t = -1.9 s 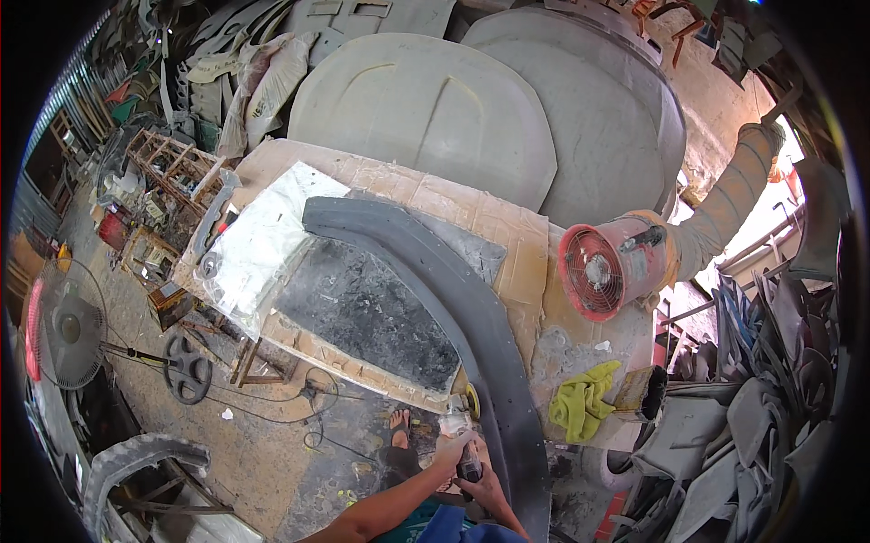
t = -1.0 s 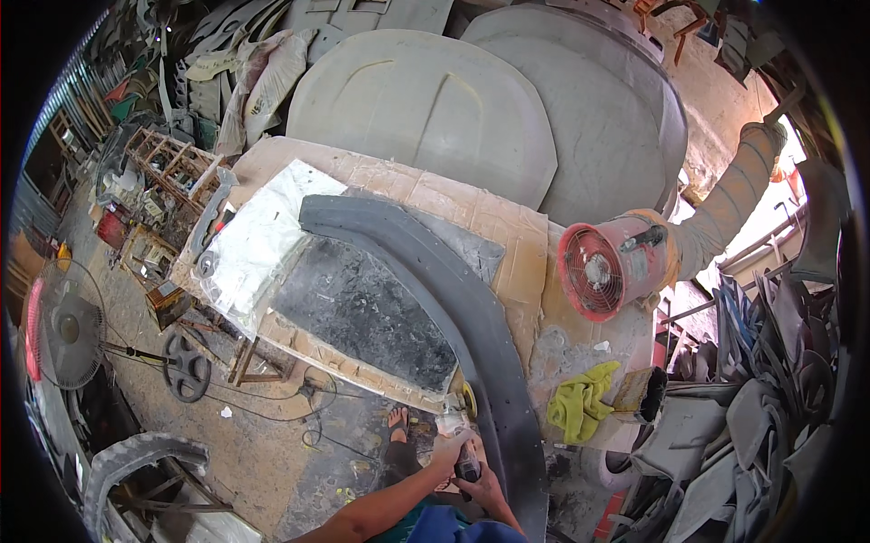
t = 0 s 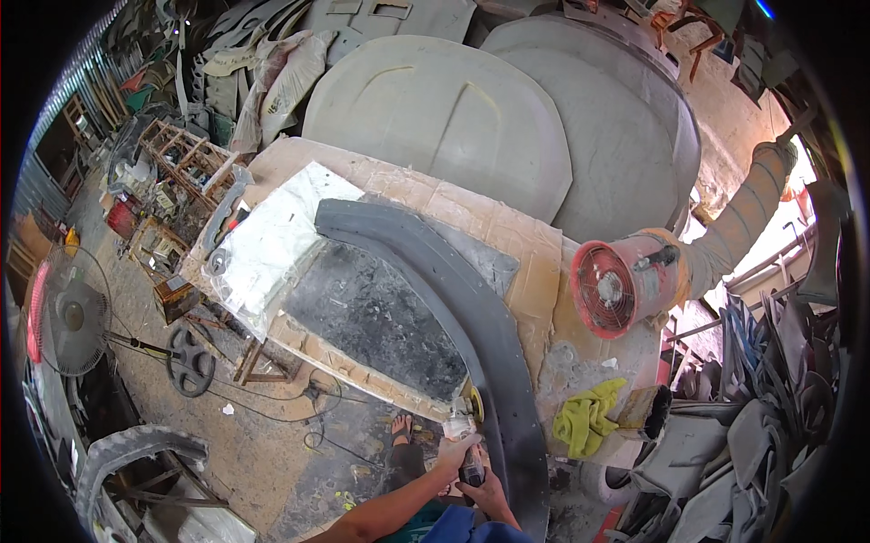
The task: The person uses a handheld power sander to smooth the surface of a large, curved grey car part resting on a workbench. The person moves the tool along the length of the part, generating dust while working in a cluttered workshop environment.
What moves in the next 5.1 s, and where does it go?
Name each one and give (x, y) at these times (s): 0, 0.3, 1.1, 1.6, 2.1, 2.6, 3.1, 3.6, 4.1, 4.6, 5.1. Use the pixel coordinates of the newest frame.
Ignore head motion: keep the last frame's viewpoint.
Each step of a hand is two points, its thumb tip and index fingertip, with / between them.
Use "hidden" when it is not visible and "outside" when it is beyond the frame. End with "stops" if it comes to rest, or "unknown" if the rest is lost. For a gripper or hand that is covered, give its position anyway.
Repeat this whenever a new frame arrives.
handheld power sander: (465, 436) (464, 422) (464, 424) (466, 428) (465, 428) (468, 447) (467, 439) (466, 443) (465, 431) (464, 420) (462, 408)
left hand: (476, 437)/(475, 438) (475, 424)/(473, 425) (475, 426)/(474, 428) (478, 431)/(476, 429) (476, 429)/(475, 430) (481, 448)/(480, 447) (480, 443)/(477, 440) (479, 447)/(475, 442) (479, 435)/(476, 432) (473, 423)/(470, 424) (476, 410)/(474, 413)
right hand: (457, 486)/(473, 474) (457, 474)/(472, 460) (457, 475)/(471, 463) (460, 479)/(472, 466) (459, 478)/(470, 467) (462, 495)/(472, 485) (462, 489)/(470, 481) (461, 493)/(471, 483) (459, 482)/(470, 471) (460, 471)/(470, 461) (460, 459)/(472, 445)

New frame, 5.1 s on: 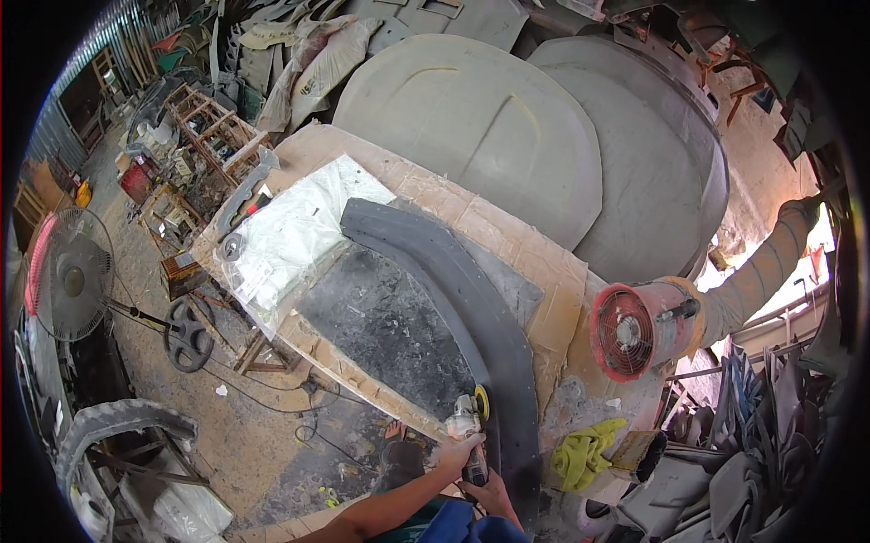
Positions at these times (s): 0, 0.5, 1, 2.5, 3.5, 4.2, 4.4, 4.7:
handheld power sander: (468, 433) (466, 421) (461, 408) (377, 442) (441, 469) (445, 464) stops
left hand: (481, 437)/(479, 439) (480, 427)/(476, 425) (474, 410)/(471, 411) (375, 429)/(386, 438) (449, 459)/(454, 466) (455, 456)/(459, 465) stops
right hand: (460, 484)/(472, 470) (461, 473)/(470, 462) (459, 460)/(469, 444) (476, 408)/(485, 399) (444, 501)/(430, 496) (422, 497)/(423, 493) stops

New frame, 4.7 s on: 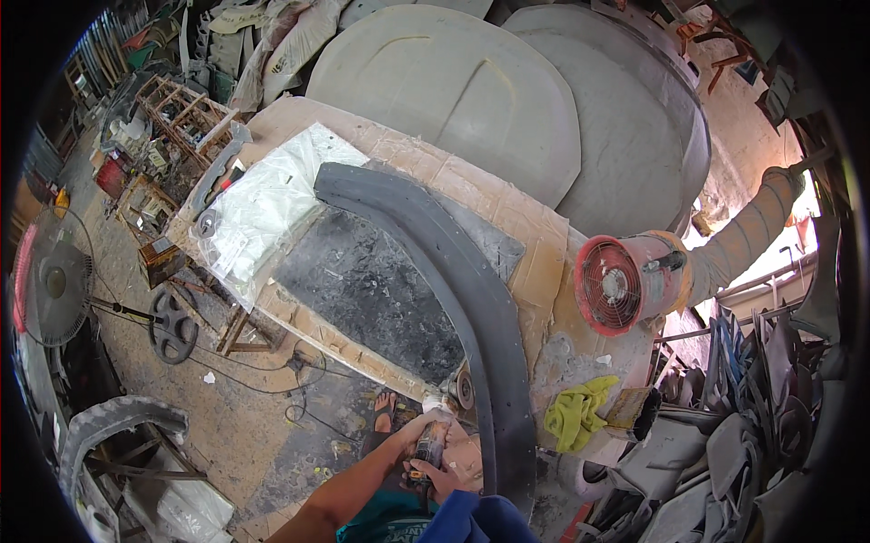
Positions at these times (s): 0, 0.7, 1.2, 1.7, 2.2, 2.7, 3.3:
handheld power sander: (436, 425) (438, 405) (437, 394) (436, 383) (435, 373) (430, 362) (428, 350)
left hand: (445, 415)/(450, 424) (446, 397)/(452, 402) (445, 389)/(450, 391) (442, 380)/(450, 382) (438, 369)/(449, 373) (434, 358)/(445, 364) (431, 341)/(436, 342)
right hand: (417, 463)/(419, 457) (421, 447)/(421, 439) (422, 436)/(422, 431) (424, 427)/(425, 421) (427, 418)/(425, 412) (425, 410)/(424, 402) (435, 399)/(437, 388)

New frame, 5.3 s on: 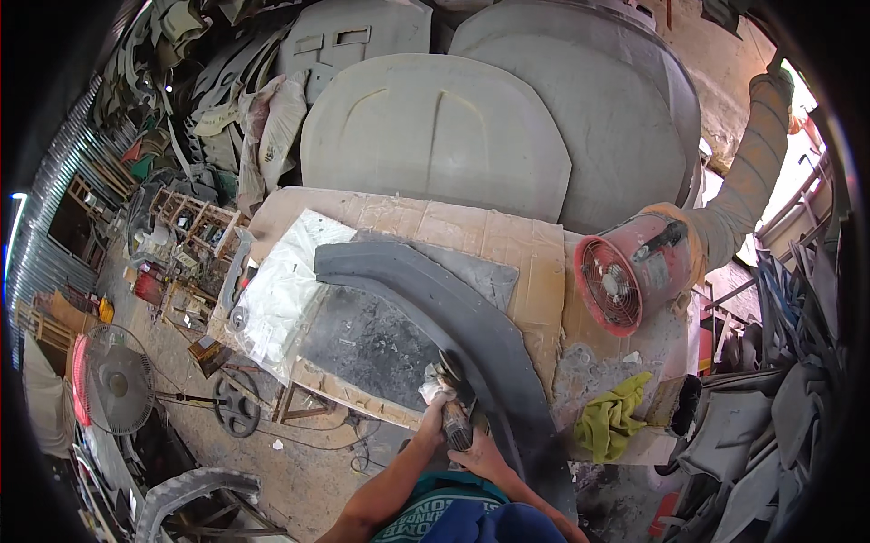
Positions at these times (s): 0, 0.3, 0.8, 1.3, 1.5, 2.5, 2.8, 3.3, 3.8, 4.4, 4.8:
handheld power sander: (447, 400) (453, 405) (442, 384) (442, 385) (446, 393) (436, 386) (442, 393) (446, 399) (439, 389) (446, 401) (449, 398)
left hand: (450, 394)/(455, 395) (456, 399)/(462, 402) (443, 377)/(448, 377) (445, 380)/(451, 380) (447, 386)/(453, 387) (439, 379)/(442, 379) (444, 386)/(447, 387) (448, 394)/(452, 395) (440, 384)/(446, 385) (449, 395)/(454, 396) (451, 394)/(456, 397)
right hand: (449, 456)/(465, 433) (456, 454)/(470, 426) (450, 433)/(464, 400) (449, 436)/(465, 398) (451, 442)/(467, 405) (437, 436)/(453, 416) (441, 445)/(455, 425) (446, 451)/(461, 431) (439, 442)/(454, 424) (448, 453)/(461, 431) (448, 453)/(462, 434)

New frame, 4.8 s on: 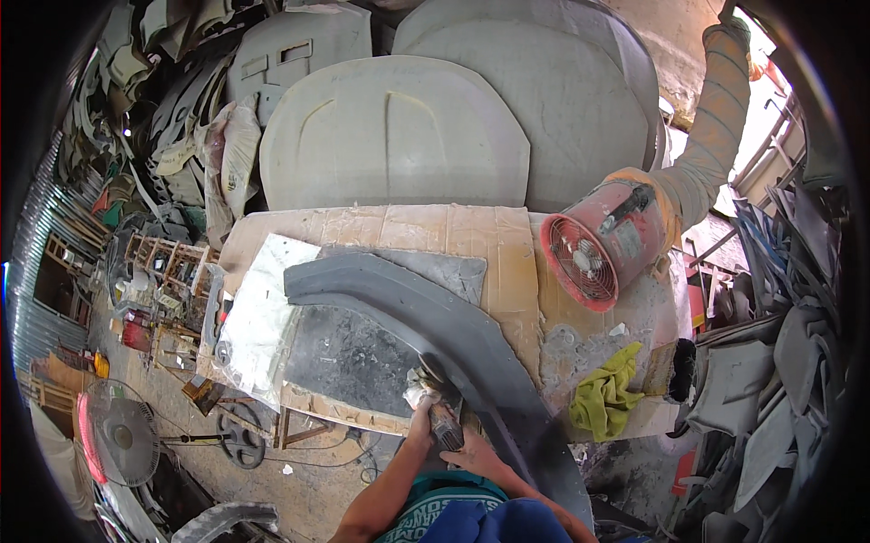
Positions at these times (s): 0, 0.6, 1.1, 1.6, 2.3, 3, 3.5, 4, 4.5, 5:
handheld power sander: (434, 402) (441, 410) (435, 402) (419, 389) (422, 395) (405, 386) (410, 390) (416, 393) (423, 394) (420, 379)
left hand: (435, 397)/(442, 399) (443, 403)/(450, 406) (438, 394)/(442, 395) (416, 380)/(425, 380) (419, 388)/(428, 390) (402, 377)/(411, 376) (406, 381)/(416, 382) (412, 386)/(424, 387) (419, 385)/(429, 388) (418, 372)/(427, 374)
right hand: (442, 456)/(454, 435) (451, 460)/(461, 442) (449, 452)/(458, 417) (440, 439)/(451, 410) (431, 448)/(444, 419) (417, 435)/(431, 406) (416, 439)/(430, 411) (426, 446)/(438, 415) (433, 445)/(445, 415) (443, 428)/(456, 402)

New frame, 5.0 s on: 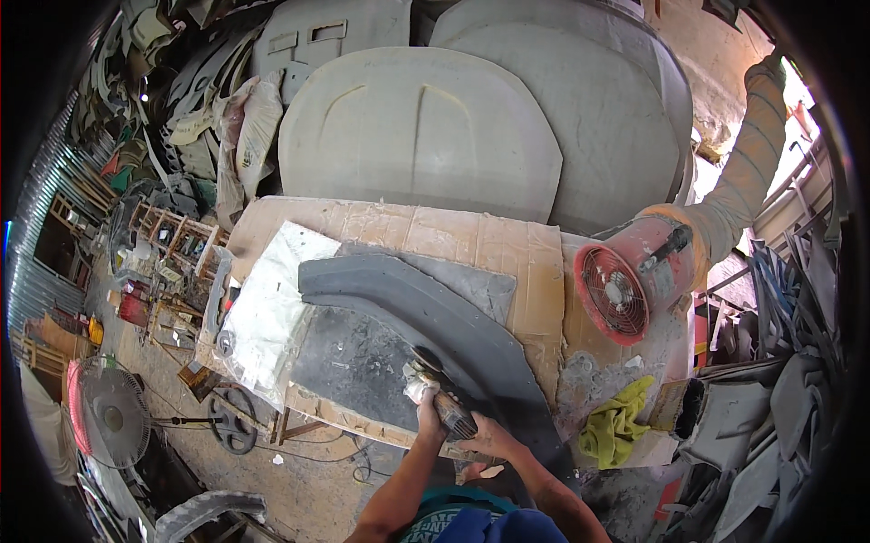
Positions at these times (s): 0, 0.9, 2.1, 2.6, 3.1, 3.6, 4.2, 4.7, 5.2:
handheld power sander: (436, 395) (428, 384) (399, 369) stops
left hand: (434, 388)/(443, 390) (427, 376)/(431, 376) (395, 362)/(403, 362) stops
right hand: (457, 447)/(470, 421) (451, 432)/(462, 407) (421, 419)/(430, 391) (424, 420)/(435, 398) (424, 420)/(436, 396) (428, 419)/(439, 399) (427, 422)/(435, 397) stops

